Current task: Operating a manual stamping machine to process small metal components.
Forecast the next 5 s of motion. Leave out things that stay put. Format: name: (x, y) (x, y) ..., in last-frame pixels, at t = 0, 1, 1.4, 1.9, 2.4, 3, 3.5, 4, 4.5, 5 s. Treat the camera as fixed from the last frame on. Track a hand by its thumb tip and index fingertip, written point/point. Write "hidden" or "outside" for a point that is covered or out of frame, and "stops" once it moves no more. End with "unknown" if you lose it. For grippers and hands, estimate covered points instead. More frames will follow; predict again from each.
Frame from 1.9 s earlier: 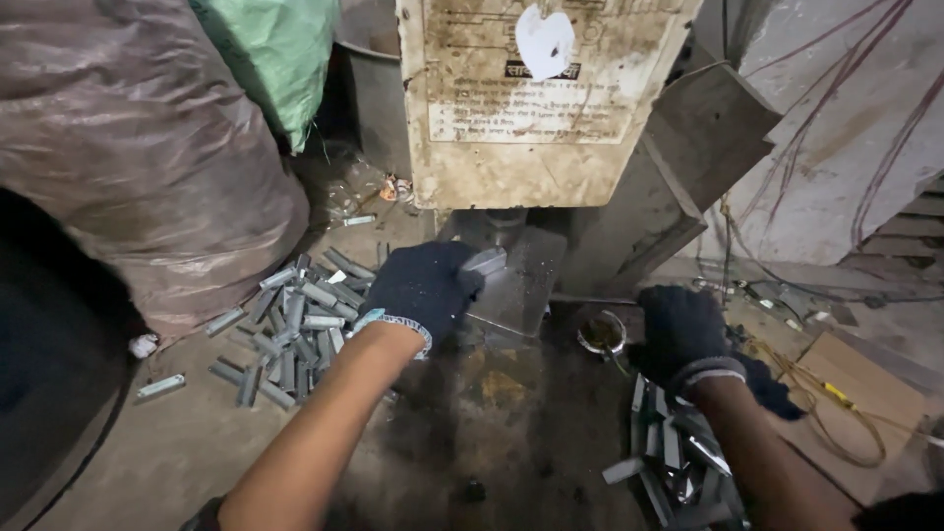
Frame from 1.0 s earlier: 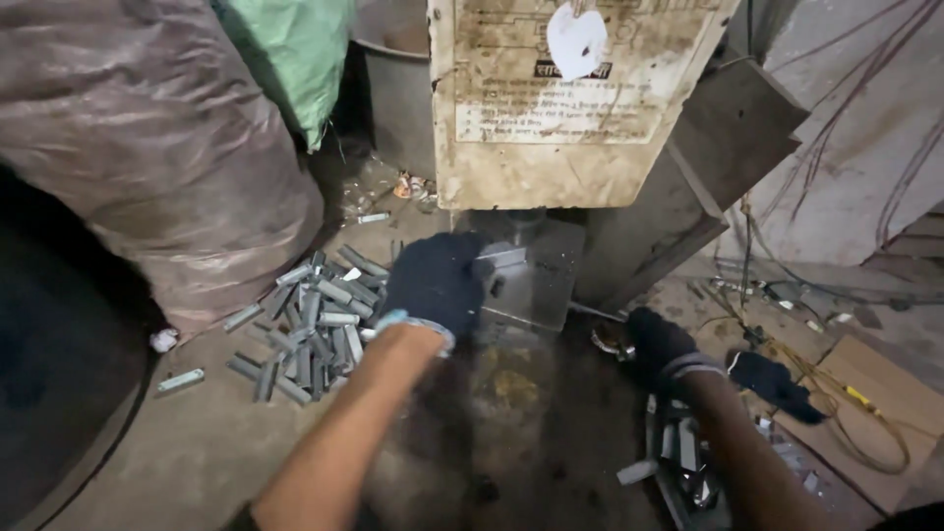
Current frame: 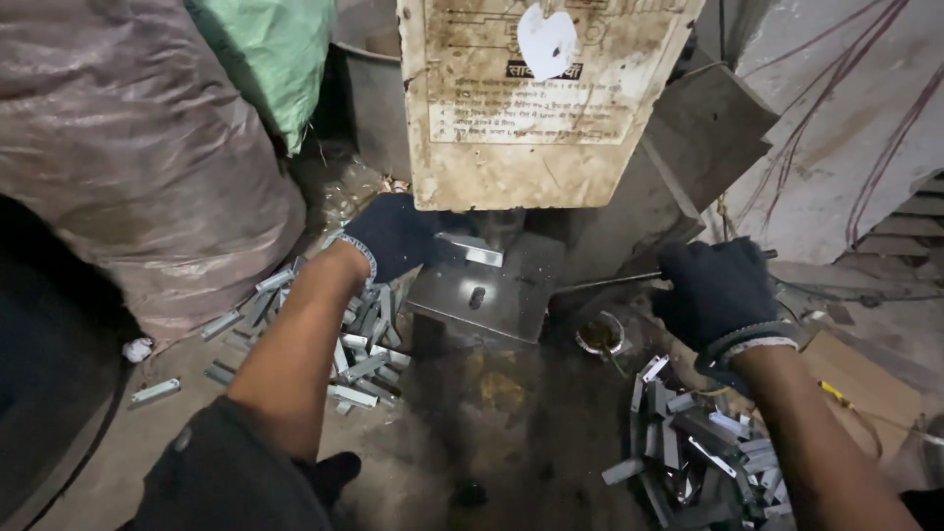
small grey metal channel piece: (472, 249) (474, 259) (482, 265) (481, 258) (475, 255) (485, 272) (475, 280) (489, 268) (480, 261) (492, 263)
thin steel machine lever: (661, 274) (660, 278) (663, 277) (662, 275) (660, 276) (660, 273) (658, 275) (656, 281) (629, 306) (610, 316)
left hand: (445, 247)/(464, 223) (457, 266)/(461, 240) (487, 288)/(483, 255) (467, 269)/(468, 249) (460, 268)/(470, 237) (481, 289)/(470, 249) (490, 281)/(465, 225) (494, 279)/(480, 236) (482, 271)/(473, 240) (489, 275)/(480, 261)
right hand: (662, 302)/(668, 274) (661, 302)/(664, 272) (665, 304)/(668, 278) (664, 305)/(671, 286) (662, 301)/(662, 273) (664, 306)/(661, 271) (662, 305)/(660, 270) (656, 313)/(657, 283) (624, 352)/(632, 304) (606, 346)/(619, 335)

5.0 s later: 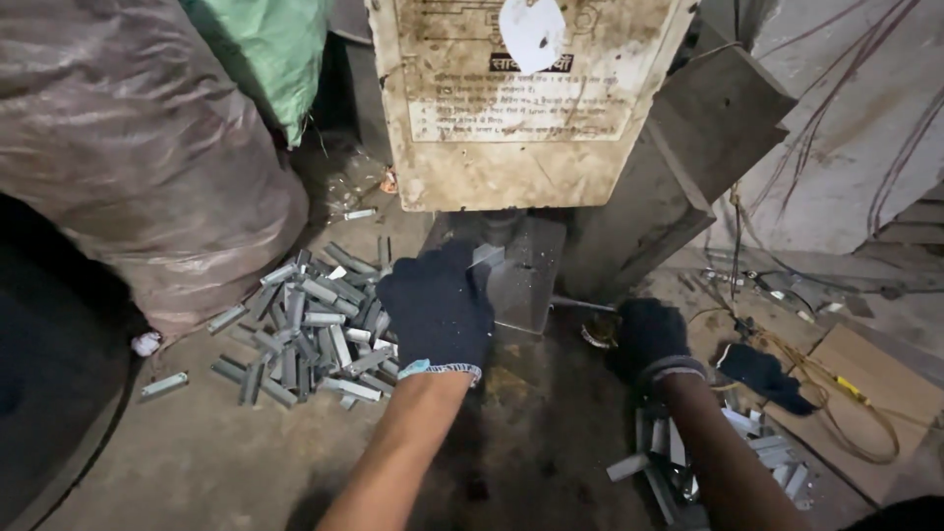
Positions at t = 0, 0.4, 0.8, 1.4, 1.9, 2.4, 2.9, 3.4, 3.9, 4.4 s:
small grey metal channel piece: (485, 258) (477, 258) (476, 251) (476, 251) (478, 252) (474, 254) (478, 256) (482, 281) (484, 268) (479, 254)
thin steel machine lever: (614, 308) (637, 301) (666, 268) (637, 294) (603, 319) (663, 267) (665, 265) (666, 270) (659, 273) (634, 297)
left hand: (483, 270)/(473, 255) (477, 266)/(477, 232) (475, 264)/(480, 226) (478, 264)/(465, 239) (479, 259)/(471, 233) (477, 267)/(468, 242) (480, 274)/(471, 252) (469, 289)/(472, 275) (482, 285)/(470, 270) (462, 258)/(460, 239)
right hand: (609, 338)/(622, 327) (638, 323)/(640, 300) (670, 293)/(680, 267) (637, 317)/(643, 298) (595, 350)/(608, 313) (660, 300)/(676, 271) (661, 302)/(672, 271) (659, 304)/(672, 276) (653, 308)/(662, 270) (620, 341)/(638, 300)

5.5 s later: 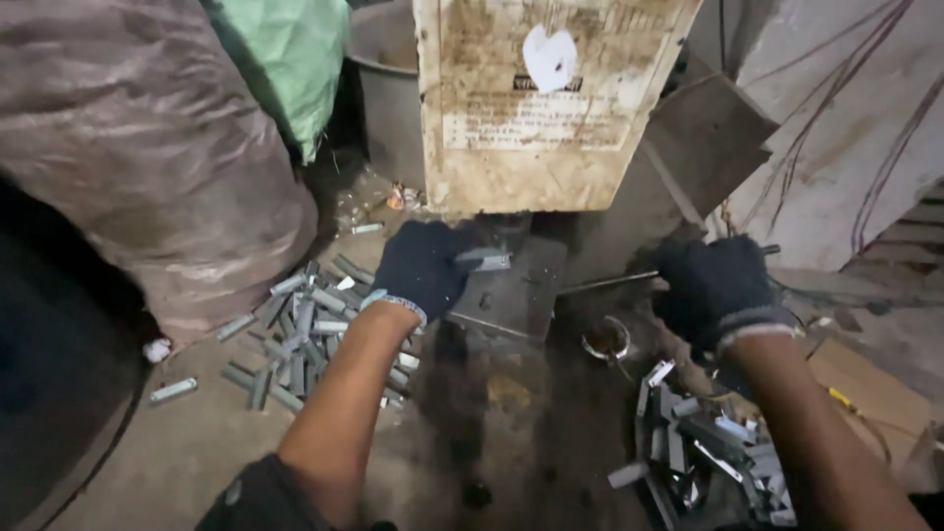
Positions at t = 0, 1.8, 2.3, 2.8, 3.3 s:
small grey metal channel piece: (484, 261) (507, 259) (506, 254) (497, 262) (487, 261)
left hand: (468, 260)/(477, 237) (501, 281)/(497, 278) (503, 277)/(498, 271) (488, 283)/(478, 275) (459, 271)/(457, 257)
right hand: (661, 295)/(664, 273) outside outside/(651, 510) (642, 348)/(621, 319) (647, 309)/(632, 273)

